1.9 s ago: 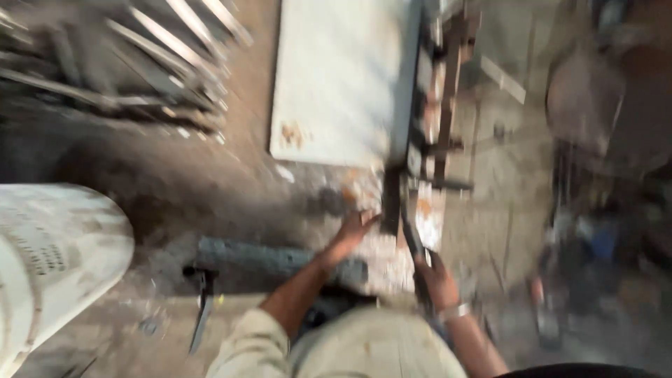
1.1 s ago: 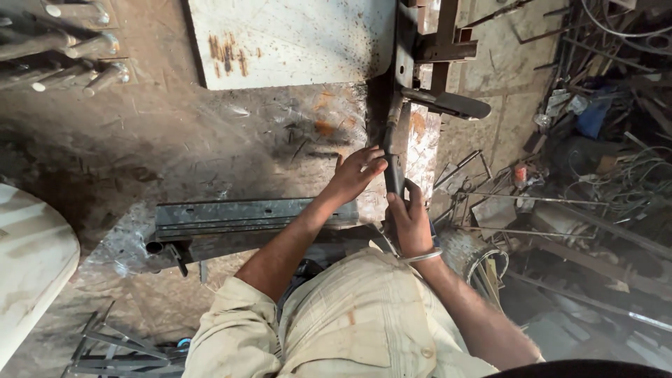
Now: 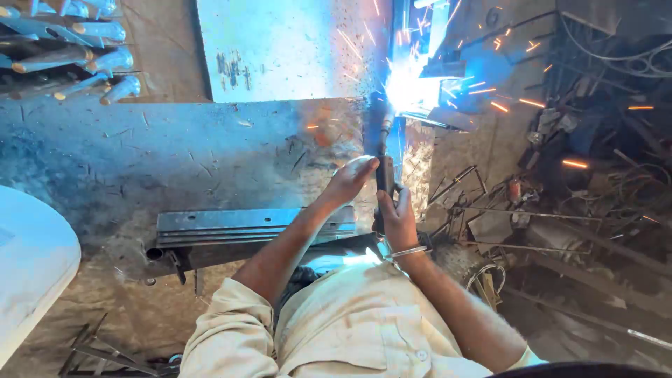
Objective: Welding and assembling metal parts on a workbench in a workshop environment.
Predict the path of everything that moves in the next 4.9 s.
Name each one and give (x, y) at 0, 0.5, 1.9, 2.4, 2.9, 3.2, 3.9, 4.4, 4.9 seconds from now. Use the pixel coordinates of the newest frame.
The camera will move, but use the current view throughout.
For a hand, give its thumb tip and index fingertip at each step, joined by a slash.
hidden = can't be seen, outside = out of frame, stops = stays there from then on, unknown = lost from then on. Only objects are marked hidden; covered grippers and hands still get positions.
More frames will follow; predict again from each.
black welding torch: (385, 174) (388, 181) (385, 177) (361, 165) (354, 183) (362, 181) (371, 182) (376, 189) (374, 190)
left hand: (375, 163)/(379, 165) (379, 171)/(375, 163) (379, 172)/(379, 172) (373, 169)/(347, 190) (356, 168)/(359, 184) (349, 163)/(357, 181) (355, 168)/(350, 161) (364, 172)/(359, 167) (359, 175)/(351, 167)
right hand: (381, 193)/(387, 186) (384, 201)/(388, 190) (384, 200)/(390, 186) (360, 183)/(373, 171) (351, 214)/(366, 181) (359, 214)/(374, 186) (371, 215)/(383, 187) (379, 225)/(389, 194) (376, 225)/(385, 194)

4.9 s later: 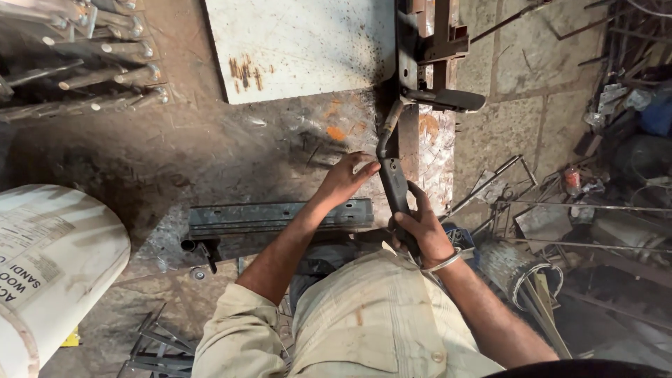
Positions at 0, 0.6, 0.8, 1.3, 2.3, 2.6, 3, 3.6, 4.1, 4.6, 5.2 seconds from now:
black welding torch: (394, 181) (393, 167) (394, 166) (399, 171) (416, 173) (425, 177) (432, 177) (449, 178) (456, 174) (463, 173) (465, 172)
left hand: (377, 166)/(372, 159) (379, 153)/(372, 153) (379, 154)/(372, 155) (383, 157)/(375, 156) (398, 164)/(388, 173) (406, 167)/(396, 175) (410, 171)/(400, 171) (417, 169)/(405, 170) (433, 169)/(415, 162) (422, 162)/(407, 158) (438, 165)/(415, 152)
right hand: (396, 216)/(407, 184) (396, 201)/(407, 172) (398, 201)/(409, 173) (404, 202)/(412, 175) (432, 205)/(429, 176) (440, 209)/(436, 176) (448, 206)/(441, 175) (471, 202)/(454, 171) (484, 195)/(459, 167) (490, 194)/(463, 166) (495, 193)/(464, 164)

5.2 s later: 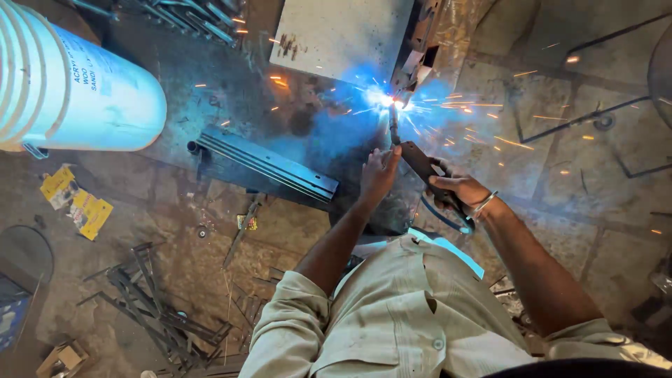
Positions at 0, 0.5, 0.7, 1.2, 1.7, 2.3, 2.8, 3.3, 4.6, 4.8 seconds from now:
black welding torch: (415, 159) (416, 159) (417, 158) (418, 157) (419, 156) (421, 155) (591, 172) outside (505, 55) (495, 53)
left hand: (399, 151)/(393, 148) (399, 151)/(380, 149) (400, 150)/(392, 149) (402, 149)/(398, 148) (399, 151)/(397, 145) (403, 147)/(391, 159) (419, 190)/(406, 181) (433, 216)/(420, 204) (493, 119)/(474, 139) (499, 100)/(476, 121)
right hand: (431, 179)/(423, 159) (431, 180)/(426, 160) (432, 178)/(426, 159) (432, 175)/(425, 158) (434, 175)/(426, 157) (440, 175)/(429, 154) (549, 203)/(558, 181) (671, 145)/(660, 141) (529, 52)/(508, 51) (508, 48)/(505, 50)

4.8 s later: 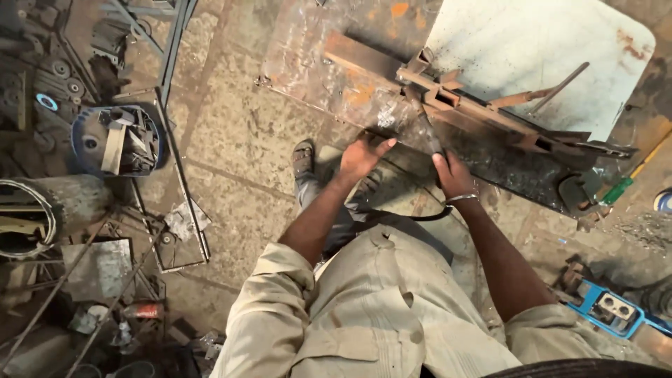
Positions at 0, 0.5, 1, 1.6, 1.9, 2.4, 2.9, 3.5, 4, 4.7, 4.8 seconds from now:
black welding torch: (435, 145) (421, 135) (415, 133) stops
left hand: (393, 140)/(374, 134) (415, 140)/(383, 124) (409, 138)/(382, 127) stops
right hand: (438, 152)/(435, 158) (425, 151)/(432, 150) (418, 148)/(425, 145) (418, 148)/(426, 144) (418, 148)/(424, 148) (417, 146)/(425, 146) (419, 146)/(427, 146) (416, 146)/(426, 148) stops

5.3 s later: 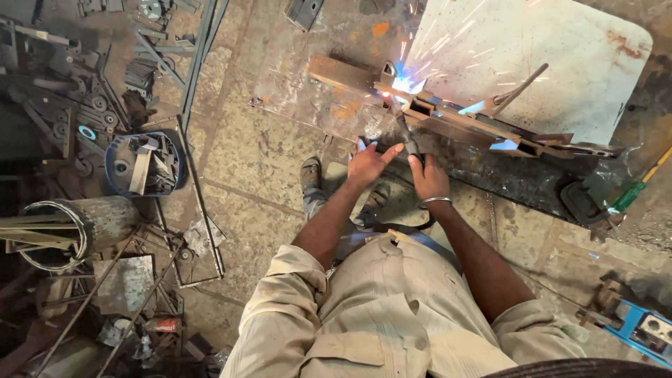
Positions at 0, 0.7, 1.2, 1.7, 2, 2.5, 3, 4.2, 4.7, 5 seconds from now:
black welding torch: (411, 145) (407, 144) (479, 202) outside (529, 309) (558, 271) (570, 247) (655, 135) (671, 114) (671, 114)
metal locking pliers: (386, 75) (386, 75) (386, 75) (386, 75) (386, 75) (386, 75) (386, 75) (386, 75) (416, 30) (415, 31)
toggle clamp with rod lever: (519, 89) (519, 89) (519, 89) (519, 89) (519, 89) (519, 89) (519, 89) (519, 89) (557, 44) (536, 47)
left hand: (400, 150)/(374, 142) (396, 149)/(369, 148) (333, 168)/(327, 173) (343, 165)/(332, 164) (357, 179)/(348, 177) (383, 175)/(383, 172) (426, 163)/(409, 154) (337, 74)/(326, 67) (449, 14)/outside (437, 20)/(434, 7)
right hand: (411, 158)/(422, 158) (412, 156)/(419, 157) (506, 216)/(504, 217) outside (550, 337)/(550, 339) (600, 294)/(592, 295) (649, 274)/(634, 265) outside (530, 31)/(560, 10) (539, 31)/(567, 11)

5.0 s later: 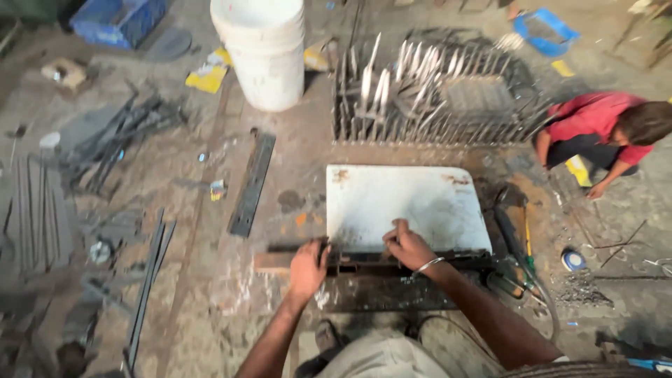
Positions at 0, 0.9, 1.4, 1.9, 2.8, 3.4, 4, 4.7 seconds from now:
metal locking pliers: (321, 248) (311, 248) (308, 244) (317, 241) (276, 261) (312, 296) (312, 296) hidden
metal locking pliers: (454, 260) (454, 260) (454, 260) (454, 260) (574, 231) (498, 278) (431, 258) hidden
flat steel bar with pins: (383, 258) (383, 258) (383, 258) (383, 258) (383, 258) (383, 258) (381, 244) (390, 186)
left hand: (330, 248)/(325, 239) (327, 243)/(322, 236) (329, 237)/(319, 229) (332, 237)/(322, 224) (288, 249)/(280, 248) (282, 291)/(293, 291) (362, 234)/(358, 228) (374, 192)/(372, 191)
right hand: (392, 232)/(401, 217) (415, 324)/(415, 304) (388, 266)/(394, 248) (412, 282)/(413, 270) (570, 226)/(577, 222) (496, 268)/(495, 266) (396, 237)/(398, 231) (405, 187)/(407, 188)

